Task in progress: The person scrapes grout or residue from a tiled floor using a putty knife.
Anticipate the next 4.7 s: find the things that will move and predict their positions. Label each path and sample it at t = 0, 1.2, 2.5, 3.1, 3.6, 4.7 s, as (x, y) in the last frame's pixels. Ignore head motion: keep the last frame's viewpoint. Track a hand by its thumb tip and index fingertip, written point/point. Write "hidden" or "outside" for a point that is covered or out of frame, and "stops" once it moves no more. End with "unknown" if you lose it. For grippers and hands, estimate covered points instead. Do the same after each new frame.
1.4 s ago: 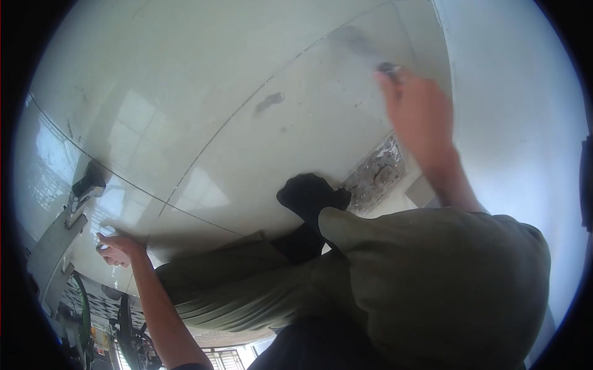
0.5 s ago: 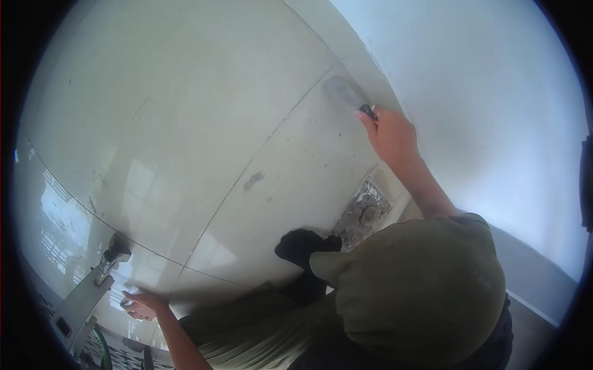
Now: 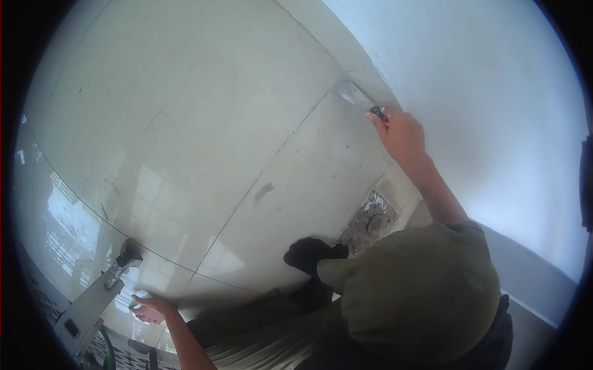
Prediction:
putty knife with black and orange handle: (367, 105) (279, 10) (259, 4) (255, 0) outside outside
left hand: (132, 296)/(131, 310) (181, 161)/(167, 157) (180, 165)/(167, 160) stops
right hand: (369, 114)/(383, 121) (275, 16)/(295, 27) (254, 14)/(278, 22) (249, 11)/(273, 20) (253, 5)/(276, 10) outside/(266, 6)

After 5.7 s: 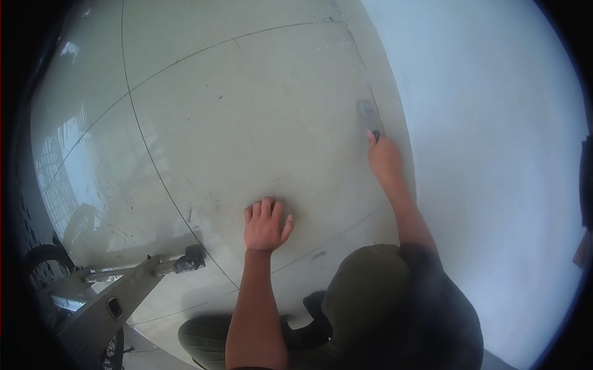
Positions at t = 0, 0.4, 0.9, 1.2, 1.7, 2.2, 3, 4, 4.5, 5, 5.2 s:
putty knife with black and orange handle: (372, 125) (374, 115) (368, 113) (372, 119) (370, 108) (373, 104) (369, 123) (374, 113) (371, 128) (372, 110) (375, 113)
right hand: (369, 132)/(377, 144) (371, 124)/(379, 135) (364, 124)/(372, 133) (367, 128)/(377, 136) (367, 118)/(376, 128) (370, 111)/(378, 122) (372, 142)/(372, 125) (376, 131)/(378, 114) (373, 138)/(375, 120) (370, 127)/(376, 112) (373, 124)/(377, 111)

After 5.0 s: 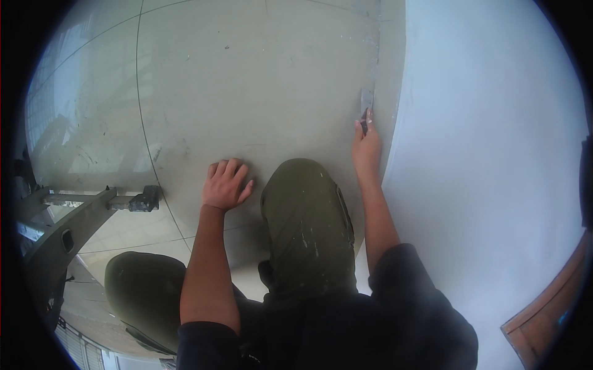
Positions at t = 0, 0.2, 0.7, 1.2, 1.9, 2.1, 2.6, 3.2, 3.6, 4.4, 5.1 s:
putty knife with black and orange handle: (366, 111) (368, 115) (366, 127) (368, 109) (361, 126) (368, 112) (367, 103) (364, 102) (355, 116) (364, 105) (360, 103)
right hand: (358, 127)/(369, 115) (361, 125)/(370, 114) (364, 133)/(372, 120) (363, 121)/(371, 109) (357, 136)/(366, 122) (363, 123)/(371, 110) (359, 118)/(368, 104) (359, 111)/(370, 98) (350, 128)/(362, 112) (359, 114)/(370, 102) (354, 109)/(365, 98)

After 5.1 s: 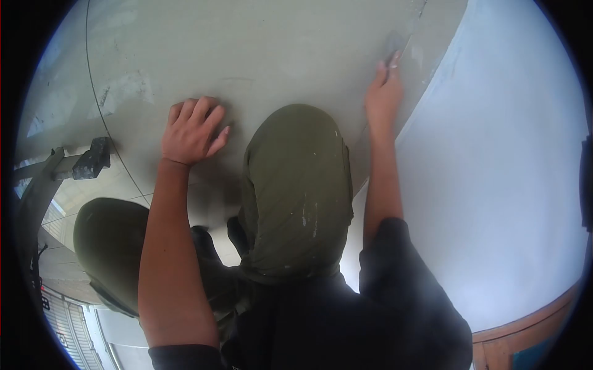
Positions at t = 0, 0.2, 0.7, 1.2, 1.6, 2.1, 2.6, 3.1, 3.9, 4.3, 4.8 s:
putty knife with black and orange handle: (391, 54) (387, 61) (400, 48) (401, 36) (396, 57) (405, 56) (400, 51) (405, 57) (405, 38) (400, 48) (336, 75)
right hand: (382, 58)/(397, 50) (380, 63)/(398, 55) (388, 62)/(399, 58) (393, 39)/(406, 32) (390, 63)/(401, 56) (394, 67)/(405, 60) (387, 59)/(396, 51) (400, 68)/(410, 51) (395, 42)/(405, 36) (395, 54)/(403, 37) (338, 96)/(333, 70)

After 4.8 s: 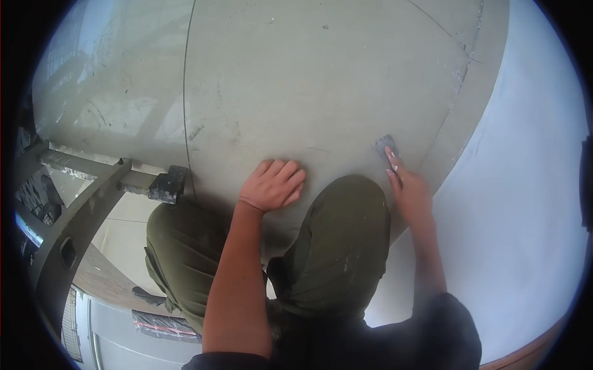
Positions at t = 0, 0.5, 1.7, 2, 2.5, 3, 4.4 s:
putty knife with black and orange handle: (391, 155) (395, 162) (437, 101) (418, 73) (424, 70) (388, 123) (319, 153)
right hand: (390, 172)/(389, 151) (392, 169)/(397, 145) (433, 107)/(434, 85) (414, 78)/(416, 59) (418, 75)/(421, 55) (385, 124)/(386, 96) (310, 163)/(308, 134)

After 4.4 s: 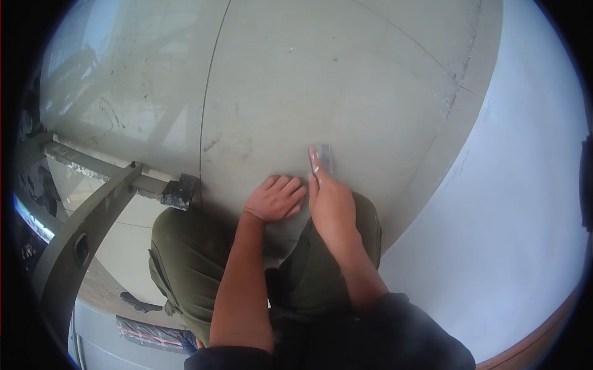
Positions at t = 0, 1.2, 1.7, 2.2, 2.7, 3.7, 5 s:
putty knife with black and orange handle: (322, 170) (354, 84) (313, 77) (329, 81) (353, 99) (298, 180) (291, 202)
right hand: (313, 179)/(312, 154) (351, 126)/(355, 89) (308, 110)/(307, 71) (320, 106)/(322, 71) (341, 121)/(348, 84) (299, 194)/(292, 163) (294, 222)/(281, 194)

